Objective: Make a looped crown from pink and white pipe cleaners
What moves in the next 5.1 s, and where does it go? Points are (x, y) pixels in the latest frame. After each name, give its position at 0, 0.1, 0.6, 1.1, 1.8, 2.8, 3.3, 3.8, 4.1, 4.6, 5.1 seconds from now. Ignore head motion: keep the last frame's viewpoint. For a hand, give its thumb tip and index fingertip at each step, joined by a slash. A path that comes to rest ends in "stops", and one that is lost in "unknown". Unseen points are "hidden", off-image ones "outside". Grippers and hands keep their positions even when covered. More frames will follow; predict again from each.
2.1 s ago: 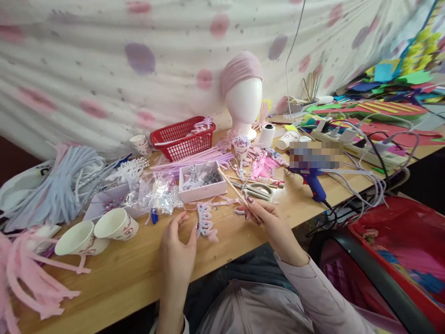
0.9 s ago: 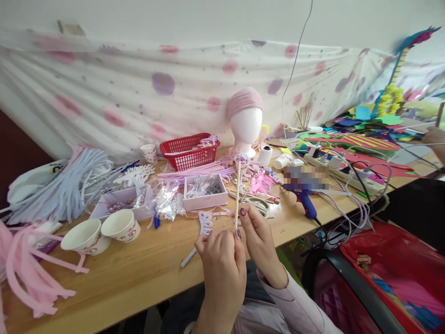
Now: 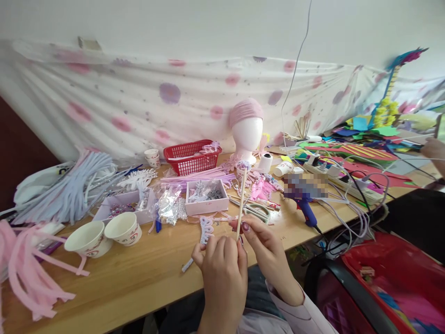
long wooden stick: (241, 206) (241, 206) (241, 205) (241, 207) (246, 210) (242, 208) (239, 208) (248, 208) (255, 209) (247, 214) (296, 243)
left hand: (232, 242)/(241, 254) (232, 242)/(241, 254) (230, 242)/(241, 258) (230, 244)/(240, 260) (236, 248)/(238, 276) (234, 250)/(242, 275) (232, 242)/(235, 280) (241, 247)/(244, 278) (244, 241)/(243, 282) (239, 243)/(224, 279) (280, 275)/(280, 332)
right hand: (242, 224)/(228, 222) (242, 224)/(228, 222) (240, 223)/(228, 226) (243, 224)/(243, 236) (254, 225)/(252, 242) (246, 229)/(238, 246) (248, 225)/(241, 228) (251, 224)/(243, 234) (257, 225)/(250, 237) unknown

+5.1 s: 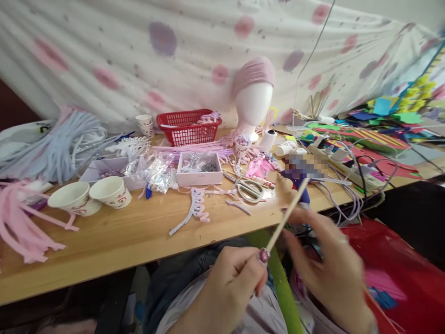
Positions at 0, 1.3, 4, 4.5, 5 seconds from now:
long wooden stick: (286, 217) (211, 190) hidden (209, 197) (210, 195)
left hand: (263, 245)/(254, 292) (188, 214)/(195, 202) stops
right hand: (273, 226)/(270, 210) (203, 188)/(207, 199) unknown

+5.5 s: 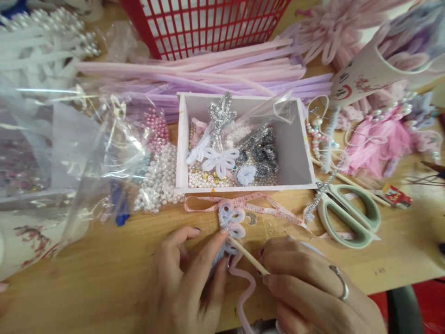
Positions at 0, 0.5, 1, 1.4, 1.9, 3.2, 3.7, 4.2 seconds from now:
long wooden stick: (264, 272) (271, 271) (285, 267) (284, 266) outside outside (410, 330) (435, 317)
left hand: (210, 253)/(224, 234) (210, 253)/(224, 232) (210, 253)/(224, 234) (211, 254)/(224, 233) (213, 252)/(222, 231) (216, 251)/(226, 230) (214, 251)/(215, 241) (213, 251)/(215, 255)
right hand: (269, 318)/(255, 300) (301, 280)/(279, 296) (311, 302)/(287, 284) (305, 293)/(280, 283) (308, 310)/(290, 301) (286, 289)/(271, 287) (294, 272)/(283, 280) (324, 269)/(316, 280)

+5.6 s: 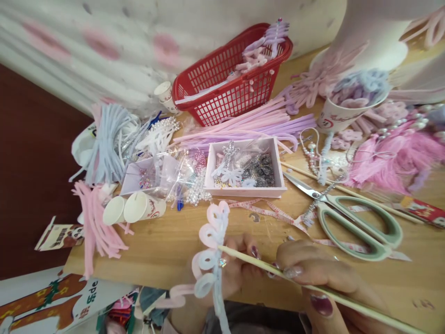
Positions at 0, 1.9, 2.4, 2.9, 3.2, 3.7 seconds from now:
long wooden stick: hidden hidden (269, 256) (275, 258) (273, 257) (257, 256)
looped pink and white pipe cleaner crown: (211, 255) (243, 239) (244, 237) stops
left hand: (228, 249)/(221, 263) (232, 238)/(245, 221) stops

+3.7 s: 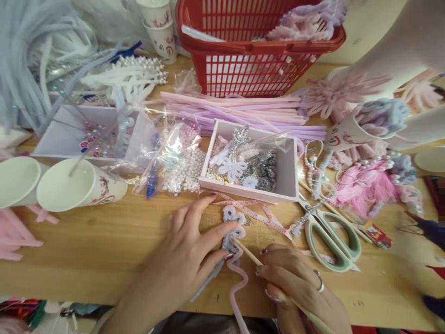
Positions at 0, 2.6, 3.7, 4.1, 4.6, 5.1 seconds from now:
long wooden stick: (289, 297) (383, 297) (344, 253) stops
looped pink and white pipe cleaner crown: (233, 240) (223, 258) (225, 255) (229, 284) (255, 326) outside
left hand: (219, 241)/(236, 225) (207, 243)/(216, 236) (214, 224)/(209, 220) (230, 256)/(214, 238) (239, 278)/(230, 251) outside/(270, 282)
right hand: (265, 281)/(256, 277) (386, 319)/(372, 303) outside outside outside/(253, 313) outside/(268, 320)

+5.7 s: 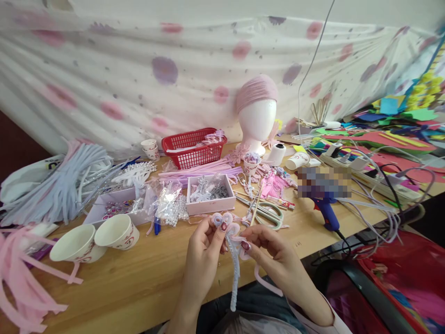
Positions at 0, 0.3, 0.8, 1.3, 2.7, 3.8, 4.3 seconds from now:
looped pink and white pipe cleaner crown: (232, 238) (232, 235) (233, 243) (230, 244) (230, 234) (230, 232) (229, 227)
left hand: (228, 221)/(229, 223) (227, 222)/(229, 225) (228, 221)/(232, 219) (231, 223)/(232, 218) (239, 237)/(239, 239) (233, 233)/(234, 233) (226, 230)/(231, 239)
right hand: (243, 242)/(239, 239) (244, 242)/(236, 239) (245, 244)/(236, 240) (248, 246)/(237, 244) (243, 235)/(237, 235) (239, 238)/(237, 235) (240, 232)/(240, 228)

